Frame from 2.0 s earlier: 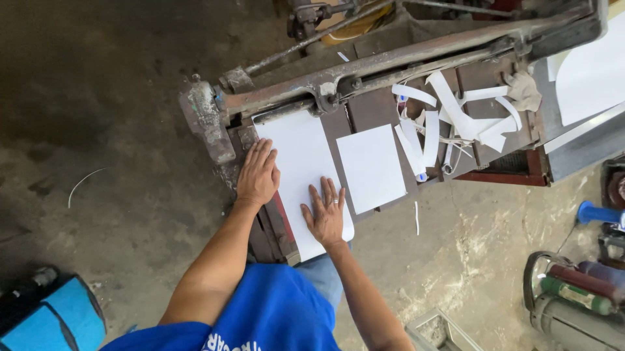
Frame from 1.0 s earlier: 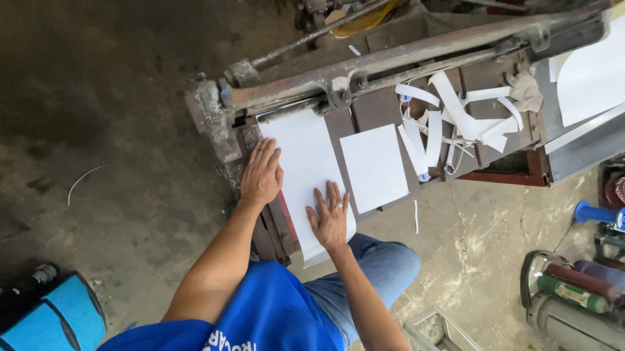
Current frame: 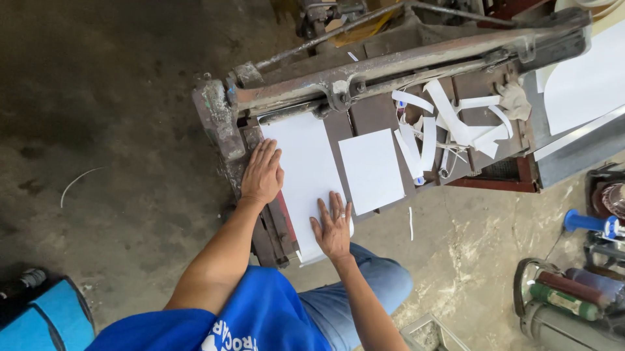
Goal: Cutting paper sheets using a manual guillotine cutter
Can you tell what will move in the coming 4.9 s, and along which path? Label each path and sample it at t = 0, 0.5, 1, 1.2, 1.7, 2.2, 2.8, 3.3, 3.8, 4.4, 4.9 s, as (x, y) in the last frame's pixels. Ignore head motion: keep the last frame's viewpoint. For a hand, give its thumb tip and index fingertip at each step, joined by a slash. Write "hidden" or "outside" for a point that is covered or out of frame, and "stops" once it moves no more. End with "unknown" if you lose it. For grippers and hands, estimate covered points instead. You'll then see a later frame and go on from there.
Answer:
right hand: (309, 217)/(317, 198) (304, 207)/(313, 187) (304, 207)/(313, 189) (305, 209)/(314, 190) (309, 214)/(318, 194) (304, 203)/(313, 185) (306, 206)/(314, 188) (310, 215)/(318, 196) (305, 205)/(314, 185) (305, 207)/(313, 187) (306, 215)/(315, 194)

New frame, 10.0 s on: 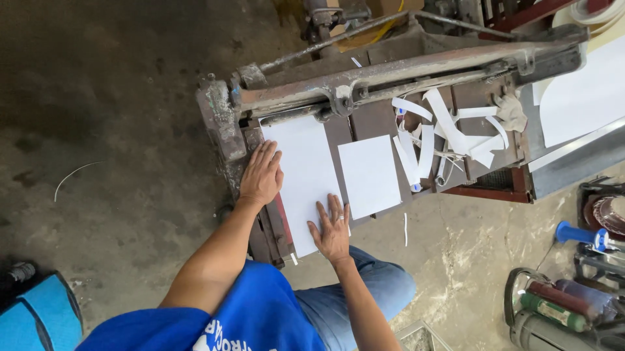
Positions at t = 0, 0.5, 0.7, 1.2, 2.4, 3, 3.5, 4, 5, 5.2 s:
long white paper sheet: (305, 185) (305, 179) (305, 179) (304, 181) (303, 176) (302, 176) (302, 172) stops
right hand: (307, 222)/(316, 201) (304, 210)/(314, 191) (304, 210)/(314, 192) (304, 213)/(315, 194) (297, 205)/(306, 187) (306, 219)/(315, 201) (297, 203)/(306, 185) (297, 202)/(306, 184) stops

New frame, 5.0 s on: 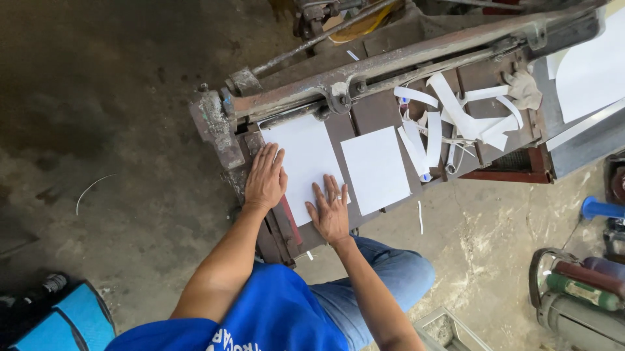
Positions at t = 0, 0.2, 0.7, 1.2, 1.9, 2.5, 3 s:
long white paper sheet: (305, 169) (305, 168) (306, 169) (305, 167) (302, 161) (302, 164) (320, 173)
right hand: (306, 202)/(313, 182) (304, 198)/(312, 178) (303, 197)/(312, 179) (306, 217)/(314, 198) (299, 200)/(307, 183) (299, 201)/(307, 184) (316, 210)/(323, 196)

